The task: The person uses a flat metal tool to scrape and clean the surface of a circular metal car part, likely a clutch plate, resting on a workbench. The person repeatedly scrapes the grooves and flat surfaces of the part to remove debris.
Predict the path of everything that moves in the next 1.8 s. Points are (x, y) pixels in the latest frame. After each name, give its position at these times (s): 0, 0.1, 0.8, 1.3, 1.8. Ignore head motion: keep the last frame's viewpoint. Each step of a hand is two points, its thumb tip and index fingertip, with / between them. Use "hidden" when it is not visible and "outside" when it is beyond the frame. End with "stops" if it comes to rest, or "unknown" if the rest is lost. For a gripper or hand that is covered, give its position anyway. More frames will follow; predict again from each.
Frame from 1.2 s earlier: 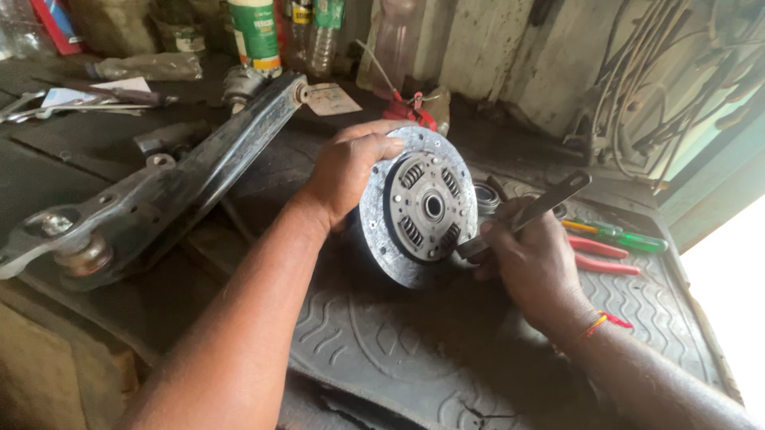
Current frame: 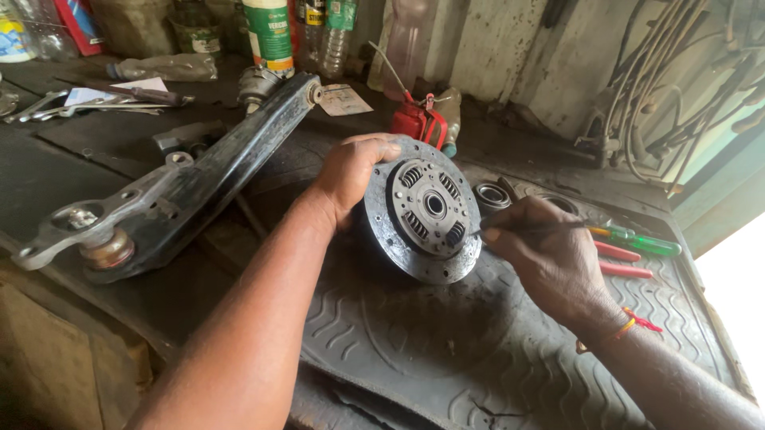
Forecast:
round metal clutch plate: (424, 208) (426, 210) (421, 207) (421, 224) (414, 235)
flat metal scraper: (540, 228) (547, 226) (495, 247) (555, 210) (542, 214)
left hand: (391, 148)/(411, 143) (391, 151)/(409, 147) (387, 151)/(407, 146) (385, 164)/(403, 155) (413, 200)/(395, 173)
right hand: (492, 237)/(495, 230) (503, 236)/(506, 223) (459, 257)/(469, 249) (521, 223)/(523, 192) (512, 226)/(516, 211)

